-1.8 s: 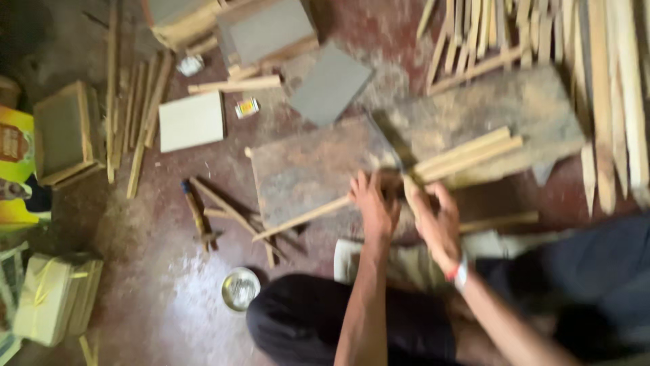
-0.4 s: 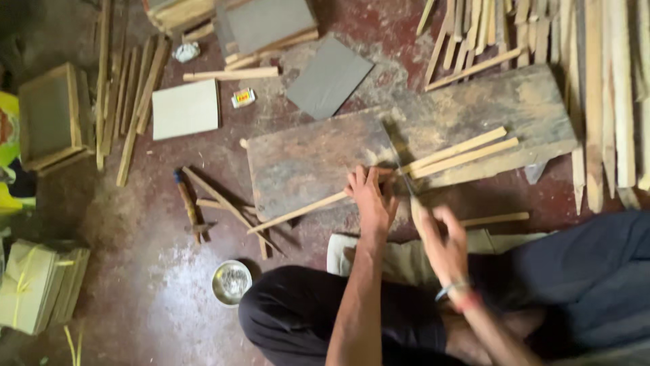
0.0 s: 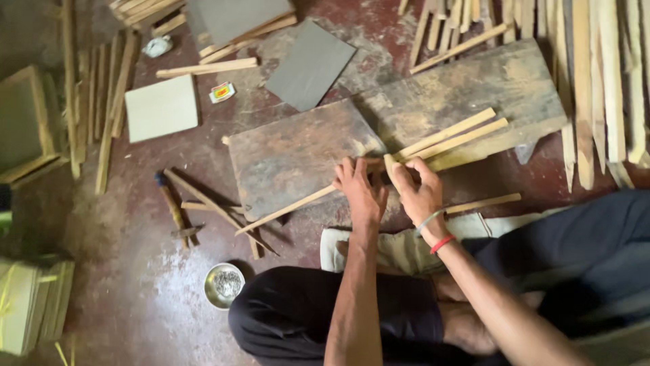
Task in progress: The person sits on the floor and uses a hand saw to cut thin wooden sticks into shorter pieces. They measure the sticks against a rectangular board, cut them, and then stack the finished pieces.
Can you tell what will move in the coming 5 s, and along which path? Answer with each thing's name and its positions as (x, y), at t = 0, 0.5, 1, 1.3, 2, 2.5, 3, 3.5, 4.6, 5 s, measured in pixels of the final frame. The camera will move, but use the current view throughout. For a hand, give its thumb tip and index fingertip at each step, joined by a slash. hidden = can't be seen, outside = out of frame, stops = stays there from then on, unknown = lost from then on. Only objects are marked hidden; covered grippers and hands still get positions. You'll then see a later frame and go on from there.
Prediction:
hand saw with wooden handle: (384, 150) (399, 171) (385, 146) (386, 153) (400, 170) (395, 174) (382, 133) (386, 143) (397, 170) (380, 131)
long thin wooden stick: (315, 196) (310, 189) (311, 178) (306, 177) (314, 189) (310, 182) (305, 172) (314, 186) (314, 191) (308, 171)
left hand: (385, 181)/(376, 158) (376, 171)/(367, 147) (382, 174)/(379, 154) (380, 168)/(372, 147) (382, 173)/(373, 147) (381, 174)/(373, 150) (386, 177)/(376, 154) (380, 175)/(377, 156) (378, 175)/(368, 149) (384, 177)/(370, 155)
right hand: (402, 174)/(404, 180) (414, 185)/(418, 200) (398, 180)/(404, 186) (403, 180)/(408, 177) (408, 191)/(408, 200) (408, 195)/(405, 196) (398, 170)/(402, 179) (399, 170)/(404, 175) (407, 185)/(415, 198) (403, 180)/(408, 185)

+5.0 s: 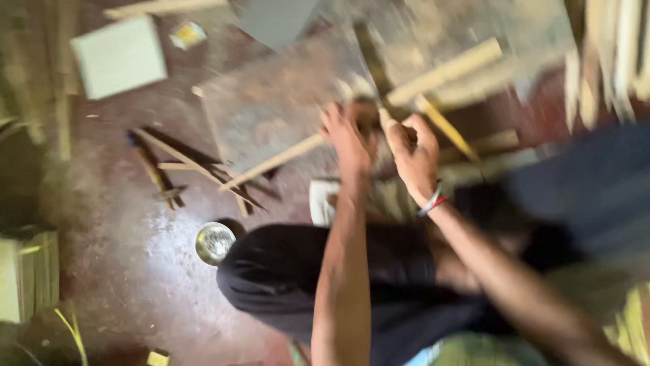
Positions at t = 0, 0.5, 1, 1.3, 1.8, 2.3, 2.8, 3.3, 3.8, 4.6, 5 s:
hand saw with wooden handle: (378, 100) (393, 121) (400, 137) (395, 123) (395, 149) (386, 133) (390, 105) (392, 121) (392, 143) (382, 95) (389, 143)
long thin wooden stick: (303, 146) (312, 165) (308, 159) (309, 157) (302, 161) (303, 160) (310, 145) (308, 157) (304, 157) (304, 143) (303, 162)
left hand: (383, 150)/(368, 127) (382, 149)/(374, 122) (375, 138)/(369, 117) (377, 139)/(371, 120) (375, 137)/(366, 111) (375, 134)/(366, 114) (383, 152)/(369, 122) (371, 143)/(371, 125) (376, 143)/(369, 117) (381, 150)/(366, 121) (376, 141)/(369, 119)
right hand: (403, 153)/(408, 158) (402, 156)/(405, 168) (405, 150)/(408, 158) (401, 159)/(404, 167) (400, 154)/(404, 157) (395, 152)/(406, 166) (411, 153)/(418, 162) (403, 163)/(409, 177) (406, 156)/(412, 167) (401, 151)/(406, 161) (405, 166)/(411, 174)

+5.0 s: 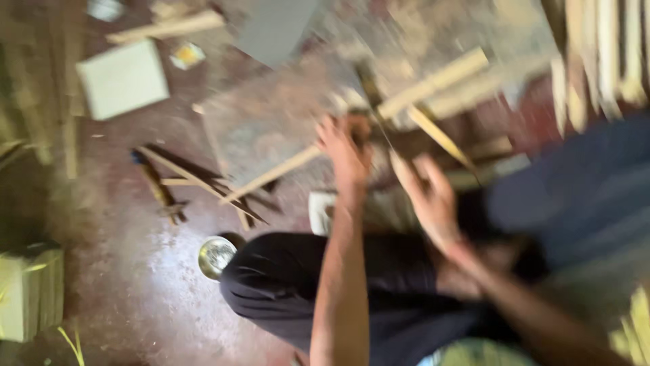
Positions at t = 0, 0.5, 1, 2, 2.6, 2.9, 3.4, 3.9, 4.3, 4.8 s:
hand saw with wooden handle: (386, 140) (387, 135) (402, 159) (406, 167) (390, 158) (413, 139) (537, 97) (541, 110) stops
long thin wooden stick: (301, 160) (305, 167) (309, 160) (304, 159) (296, 160) (292, 160) (310, 170) (313, 183) stops
short pale wooden stick: hidden hidden hidden hidden (402, 68) (402, 68) (402, 68) (414, 73) (422, 222) (416, 250)
short wooden stick with dark grain: (445, 8) (445, 8) (445, 8) (445, 8) (445, 8) (445, 8) (445, 8) outside (450, 1) outside
left hand: (373, 139)/(366, 117) (373, 142)/(369, 125) (376, 136)/(365, 107) (375, 143)/(358, 110) (366, 138)/(362, 115) (363, 134)/(362, 116) (395, 123)/(381, 106) (405, 126)/(382, 100) (423, 215)/(418, 188) (408, 239)/(411, 221)
right hand: (401, 162)/(407, 170) (403, 162)/(408, 170) (412, 184)/(410, 173) (407, 173)/(407, 178) (405, 179)/(408, 177) (439, 176)/(443, 170) (537, 143)/(558, 130) (514, 10)/outside outside (496, 14)/(491, 11)

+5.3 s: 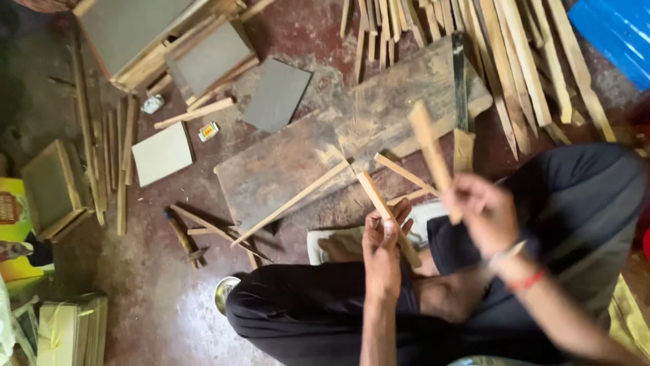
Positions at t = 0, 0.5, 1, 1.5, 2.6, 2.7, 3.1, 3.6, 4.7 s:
short wooden stick: (408, 176) (415, 189) (372, 231) (375, 234) (373, 237) (378, 235) (381, 230) (380, 163) (364, 90)
short pale wooden stick: (389, 219) (378, 256) (367, 254) (369, 250) (365, 249) (368, 246) (372, 242) (366, 173) (359, 107)
short wooden stick with dark grain: (436, 163) (384, 242) (375, 241) (376, 237) (371, 242) (376, 239) (379, 234) (374, 169) (367, 104)
short wooden stick: (408, 197) (408, 197) (408, 197) (408, 197) (398, 206) (387, 226) (389, 225) (387, 161) (376, 88)
left hand: (396, 227)/(400, 218) (378, 243)/(382, 238) (381, 242)/(381, 235) (383, 241)/(381, 231) (372, 234)/(378, 229) (377, 232)/(381, 227) (384, 225)/(388, 222) (387, 176)/(386, 174) (384, 114)/(387, 102)
right hand: (449, 199)/(447, 191) (419, 214)/(424, 192) (405, 244)/(400, 224) (401, 270)/(400, 242) (398, 208)/(395, 192) (397, 220)/(393, 205) (401, 222)/(398, 215) (368, 172)/(376, 114) (354, 115)/(365, 60)

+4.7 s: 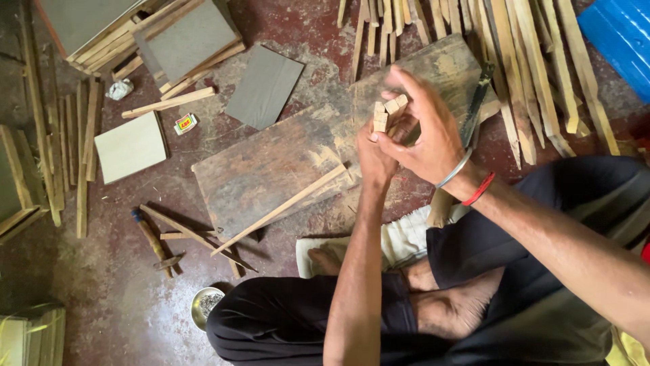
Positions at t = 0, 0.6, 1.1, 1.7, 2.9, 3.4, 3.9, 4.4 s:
short wooden stick: (392, 107) (389, 99) (393, 184) (419, 231) (409, 232) (394, 226) (407, 233) (422, 234)
short pale wooden stick: (380, 124) (377, 115) (382, 196) (408, 246) (399, 248) (390, 245) (405, 252) (424, 254)
short wooden stick with dark grain: (380, 112) (377, 104) (388, 189) (413, 239) (404, 240) (392, 235) (406, 242) (423, 244)
short wooden stick: (401, 102) (398, 94) (398, 177) (427, 226) (414, 225) (396, 219) (408, 224) (421, 225)
left hand: (396, 121)/(399, 107) (403, 115)/(403, 106) (392, 168)/(403, 158) (415, 228)/(431, 194) (400, 225)/(409, 205) (373, 227)/(377, 204) (320, 251)/(362, 196) (313, 230)/(355, 198)
right hand: (370, 130)/(389, 65) (387, 136)/(402, 72) (424, 214)/(421, 175) (453, 263)/(444, 252) (466, 264)/(448, 236) (446, 264)/(448, 215) (459, 262)/(454, 216) (481, 256)/(465, 214)

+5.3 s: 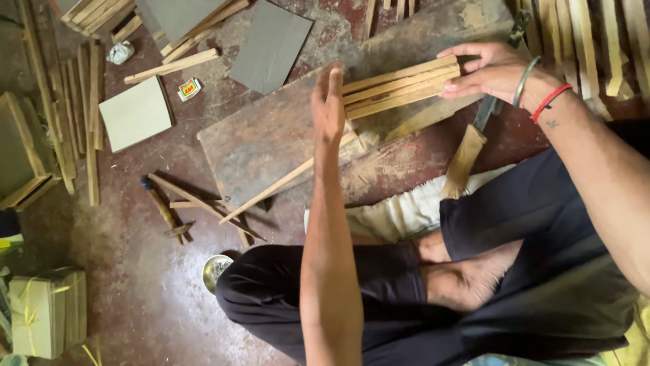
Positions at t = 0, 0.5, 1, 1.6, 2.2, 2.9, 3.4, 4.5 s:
long thin wooden stick: (288, 178) (288, 178) (288, 178) (288, 178) (288, 178) (298, 168) (345, 154) (363, 146)
short wooden stick: (400, 83) (399, 76) (406, 73) (401, 75) (403, 71) (405, 78) (386, 84) (351, 110)
short pale wooden stick: (403, 101) (402, 93) (409, 89) (404, 91) (407, 87) (409, 94) (389, 98) (356, 126)
short wooden stick with dark grain: (402, 93) (401, 85) (408, 81) (402, 83) (405, 79) (407, 85) (388, 91) (353, 118)
short wooden stick: (398, 75) (397, 69) (404, 65) (399, 67) (401, 62) (403, 70) (383, 76) (348, 104)
left hand: (336, 72)/(339, 63) (352, 118)/(323, 73) (332, 104)/(315, 76) (332, 109)/(315, 80) (325, 105)/(320, 75) (329, 145)/(333, 129) (375, 142)/(387, 123) (315, 172)/(301, 150)
right hand: (452, 84)/(440, 54) (458, 77)/(473, 32) (490, 39)/(484, 11) (456, 74)/(486, 10) (458, 81)/(473, 6) (453, 81)/(421, 26) (426, 92)/(389, 36) (456, 131)/(459, 94)

